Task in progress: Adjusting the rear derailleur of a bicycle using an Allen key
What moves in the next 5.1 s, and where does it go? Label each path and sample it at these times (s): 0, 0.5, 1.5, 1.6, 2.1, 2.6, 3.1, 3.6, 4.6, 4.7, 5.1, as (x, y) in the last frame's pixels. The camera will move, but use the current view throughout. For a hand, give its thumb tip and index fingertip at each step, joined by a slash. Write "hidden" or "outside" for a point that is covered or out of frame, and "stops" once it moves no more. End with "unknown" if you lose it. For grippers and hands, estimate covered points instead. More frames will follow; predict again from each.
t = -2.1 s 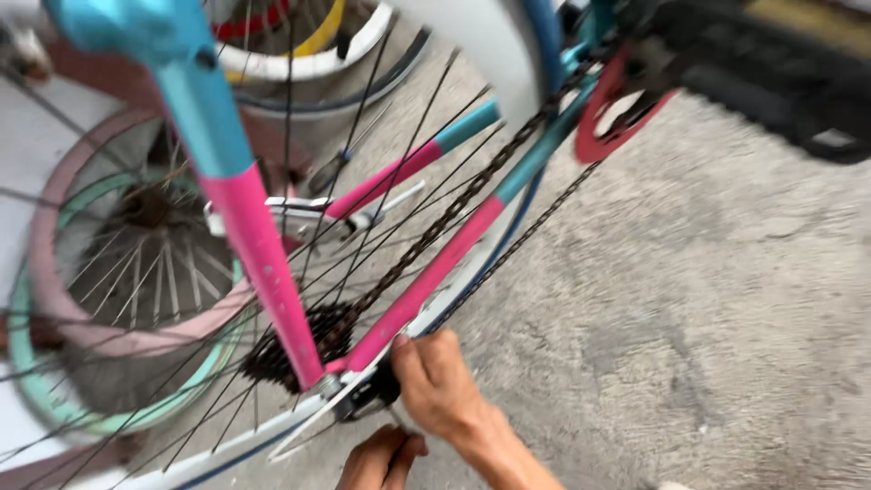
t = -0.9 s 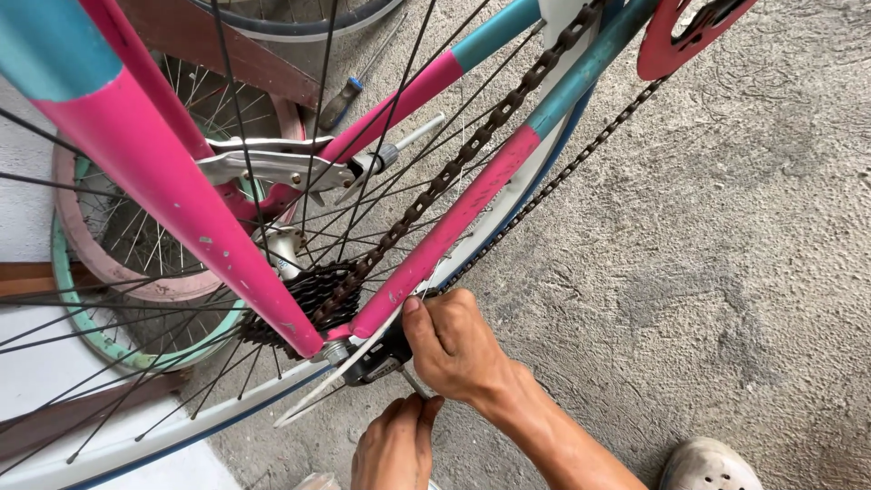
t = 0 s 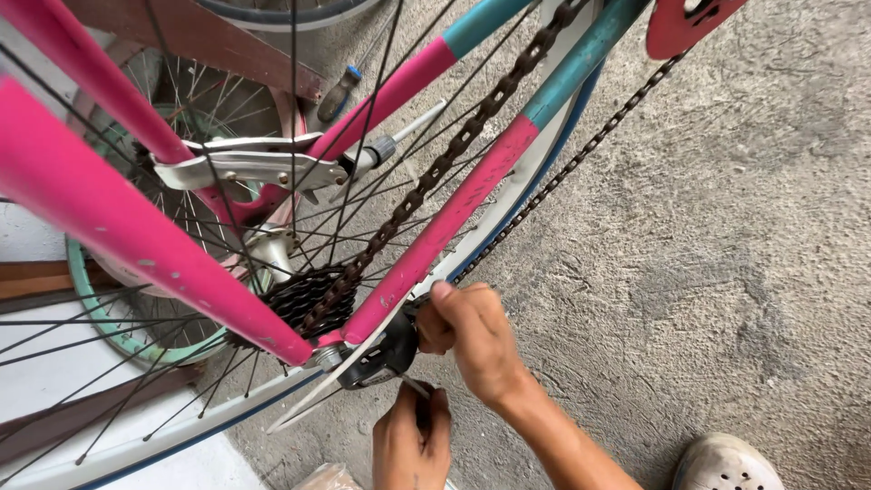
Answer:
silver Allen key: (414, 385) (399, 392) (451, 420) (462, 426) (418, 398) (404, 395) (407, 387) (406, 385) (414, 377) (412, 378) (424, 383)
left hand: (443, 396)/(434, 406) (416, 393)/(416, 389) (366, 412)/(375, 393) (365, 418)/(373, 390) (379, 388)/(392, 368) (383, 379)/(405, 363) (384, 377)/(407, 364) (389, 380)/(409, 370) (406, 382)/(426, 368) (409, 376)/(430, 387) (409, 375)/(424, 362)
right hand: (435, 286)/(459, 346) (478, 275)/(477, 335) (417, 370)/(433, 409) (428, 376)/(427, 410) (422, 380)/(396, 389) (410, 386)/(410, 410) (421, 383)/(412, 416) (418, 389)/(411, 422) (429, 387)/(425, 391) (424, 390)/(428, 379) (444, 381)/(420, 381)

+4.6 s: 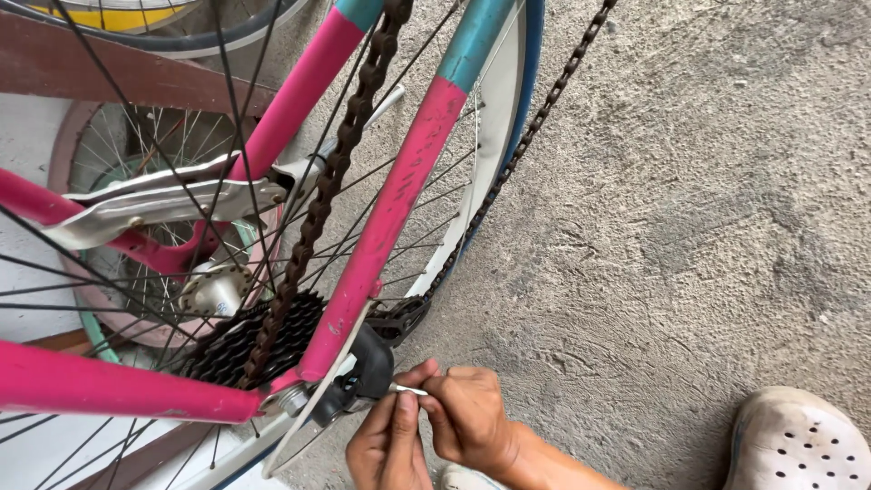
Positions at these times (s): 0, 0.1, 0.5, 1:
silver Allen key: (412, 391) (410, 392) (422, 395) (429, 413)
left hand: (406, 396)/(428, 376) (408, 389)/(435, 396) (406, 389)/(422, 371) (401, 392)/(426, 379)
right hand: (425, 401)/(425, 403) (420, 405)/(427, 390) (437, 393)/(417, 395) (441, 409)/(414, 422)

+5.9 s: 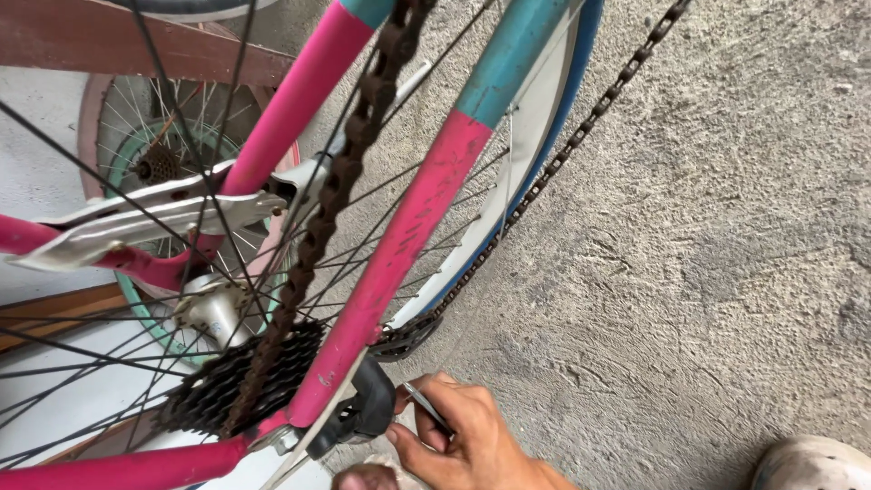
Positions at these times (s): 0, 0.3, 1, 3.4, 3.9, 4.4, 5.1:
silver Allen key: (427, 407) (423, 404) (420, 416) (430, 400) (432, 418) (428, 412) (404, 417)
right hand: (387, 430)/(411, 425) (386, 431)/(389, 405) (383, 435)/(389, 415) (380, 428)/(388, 409) (374, 421)/(383, 410) (377, 416)/(379, 413) (383, 435)/(394, 428)

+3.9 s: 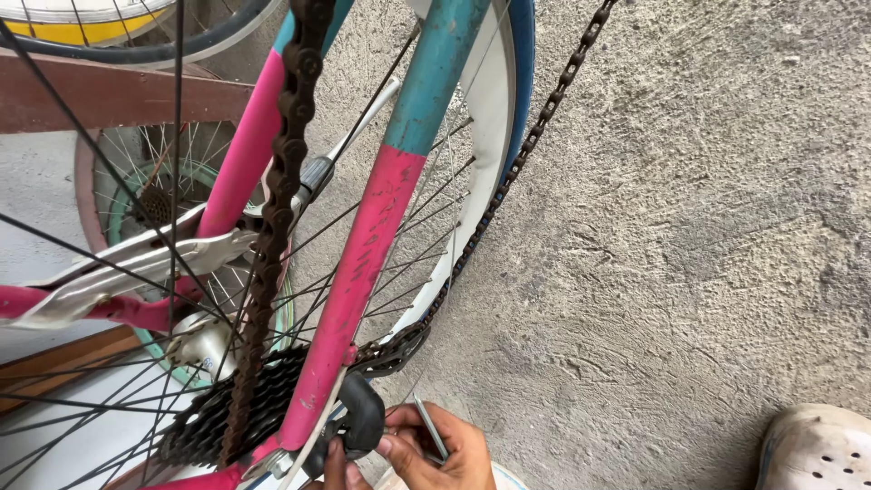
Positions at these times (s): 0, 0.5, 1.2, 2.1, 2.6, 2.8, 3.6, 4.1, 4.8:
silver Allen key: (431, 427) (424, 422) (394, 431) (402, 418) (397, 422) (408, 447) (400, 413) (407, 415) (431, 407)
right hand: (374, 436)/(384, 425) (374, 432)/(377, 429) (375, 452)/(387, 444) (387, 433)/(390, 456) (381, 429)/(392, 452) (384, 423)/(395, 448) (388, 425)/(386, 453) (393, 428)/(397, 456) (388, 430)/(399, 424)

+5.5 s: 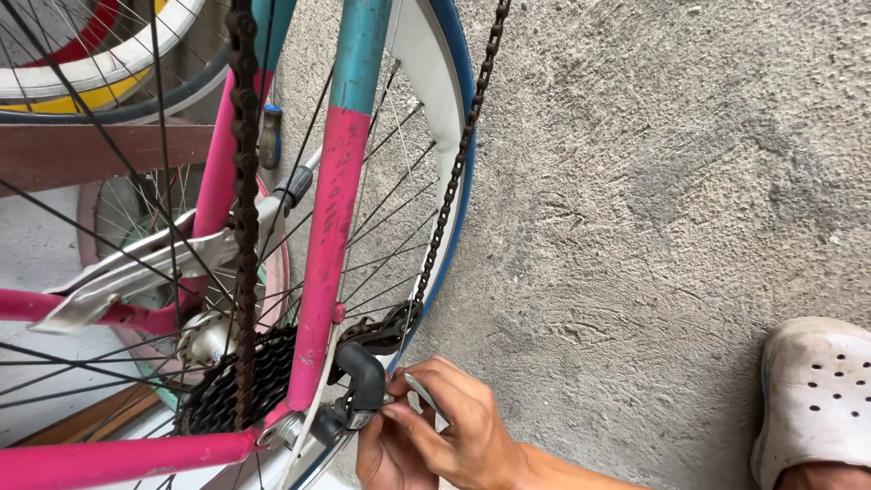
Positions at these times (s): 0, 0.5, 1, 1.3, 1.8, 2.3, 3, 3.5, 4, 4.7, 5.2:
silver Allen key: (423, 393) (419, 373) (417, 382) (418, 380) (417, 380) (417, 385) (409, 381) (413, 375) (414, 391) (487, 315) (432, 394)
left hand: (377, 417)/(391, 380) (374, 414)/(389, 383) (375, 415)/(384, 381) (374, 412)/(381, 377) (375, 412)/(382, 381) (373, 412)/(380, 377) (374, 412)/(383, 376) (377, 412)/(383, 384) (377, 412)/(379, 374) (393, 411)/(406, 392) (411, 400)/(423, 388)
right hand: (389, 408)/(396, 388) (387, 403)/(391, 399) (389, 406)/(397, 389) (387, 406)/(397, 393) (385, 406)/(408, 401) (391, 401)/(399, 396) (387, 405)/(423, 404) (397, 407)/(430, 397) (383, 405)/(434, 405) (482, 289)/(500, 341) (450, 335)/(447, 386)

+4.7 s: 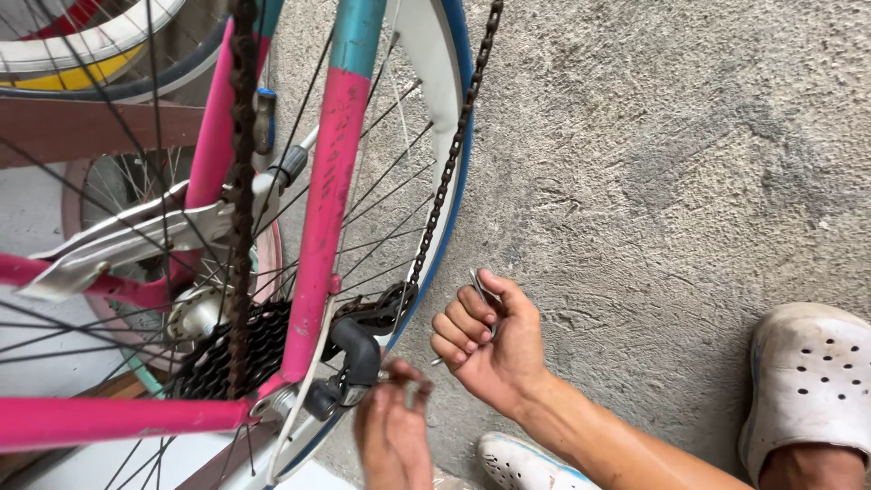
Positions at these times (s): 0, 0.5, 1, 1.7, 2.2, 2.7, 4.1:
silver Allen key: (480, 299) (425, 378) (420, 381) (422, 382) (432, 375) (438, 387) (400, 382)
left hand: (386, 395)/(399, 377) (404, 383)/(416, 372) (403, 384)/(414, 372) (401, 382)/(412, 373) (401, 381)/(405, 366) (402, 378)/(406, 369) (383, 393)/(383, 373)
right hand: (476, 274)/(493, 325) (444, 319)/(440, 369) (419, 335)/(422, 379) (404, 347)/(432, 391) (441, 377)/(449, 382) (463, 402)/(440, 386) (442, 395)/(427, 395)

